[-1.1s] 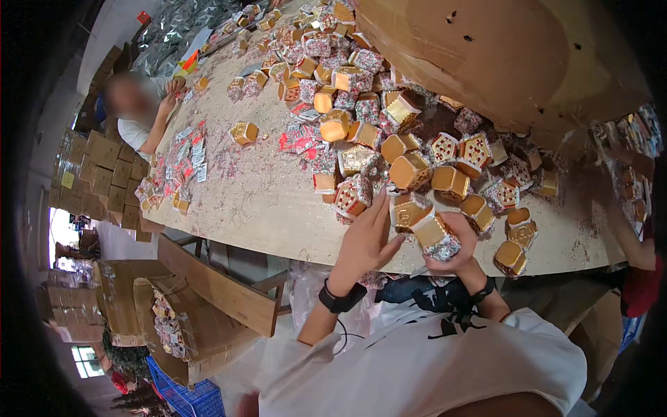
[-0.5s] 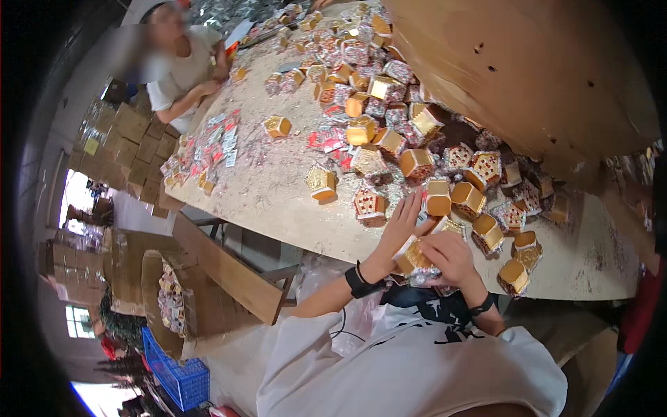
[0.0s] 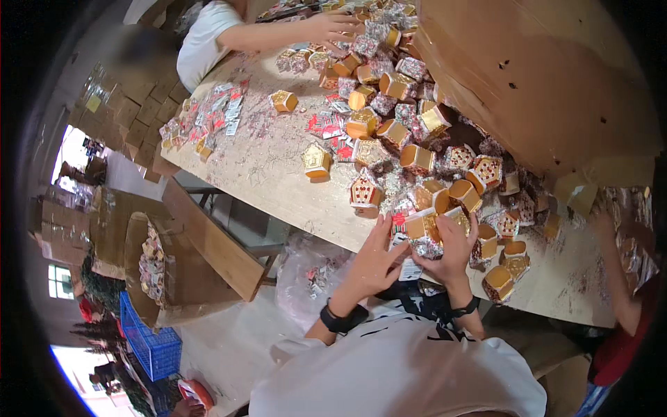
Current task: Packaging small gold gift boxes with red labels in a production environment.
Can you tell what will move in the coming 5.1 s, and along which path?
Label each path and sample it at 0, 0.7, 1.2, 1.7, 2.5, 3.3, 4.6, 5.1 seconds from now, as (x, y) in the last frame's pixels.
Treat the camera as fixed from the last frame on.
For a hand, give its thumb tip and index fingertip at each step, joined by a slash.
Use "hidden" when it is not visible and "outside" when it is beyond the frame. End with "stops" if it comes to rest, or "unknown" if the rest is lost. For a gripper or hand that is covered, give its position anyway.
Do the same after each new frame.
gold gingerbread house ornament: (424, 231) (427, 232) (422, 239) (421, 238) (426, 235) (447, 255) (532, 302) (465, 371)
stack of red and white label cards: (327, 126) (327, 126) (288, 128) (243, 108) (315, 157) (411, 213) (453, 225) (453, 225)
left hand: (396, 260)/(402, 240) (327, 140)/(321, 120) (282, 117)/(273, 111) (239, 123)/(221, 103) (292, 210)/(294, 172) (415, 252)/(418, 237) (447, 291)/(457, 272) (439, 320)/(440, 316)
right hand: (414, 252)/(437, 220) (419, 251)/(438, 220) (420, 261)/(433, 225) (421, 260)/(434, 223) (424, 258)/(439, 221) (435, 278)/(458, 241) (543, 323)/(531, 284) (484, 377)/(459, 367)

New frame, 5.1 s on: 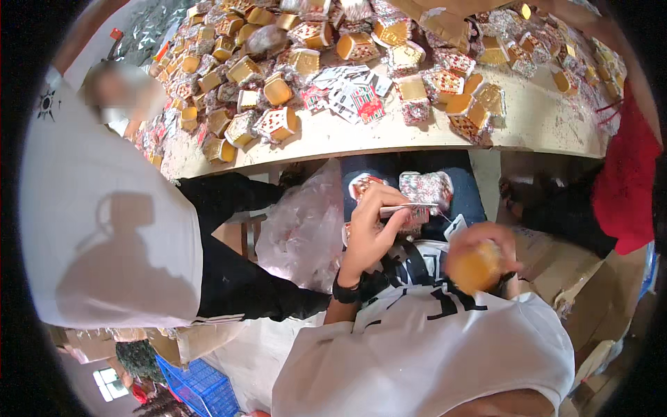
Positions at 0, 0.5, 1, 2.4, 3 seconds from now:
gold gingerbread house ornament: (474, 266) (446, 245) (491, 202) (530, 245) (541, 251)
bunch of tagged gingerbread house ornaments: (412, 198) (405, 226) (402, 172) (474, 207) (476, 215)
left hand: (403, 211)/(400, 204) (427, 168)/(423, 160) (407, 106)/(397, 111) (508, 209)/(522, 149) (483, 197)/(513, 165)
right hand: (506, 265)/(463, 263) (430, 221)/(435, 188) (490, 130)/(468, 114) (557, 184)/(546, 163) (554, 193)/(529, 172)

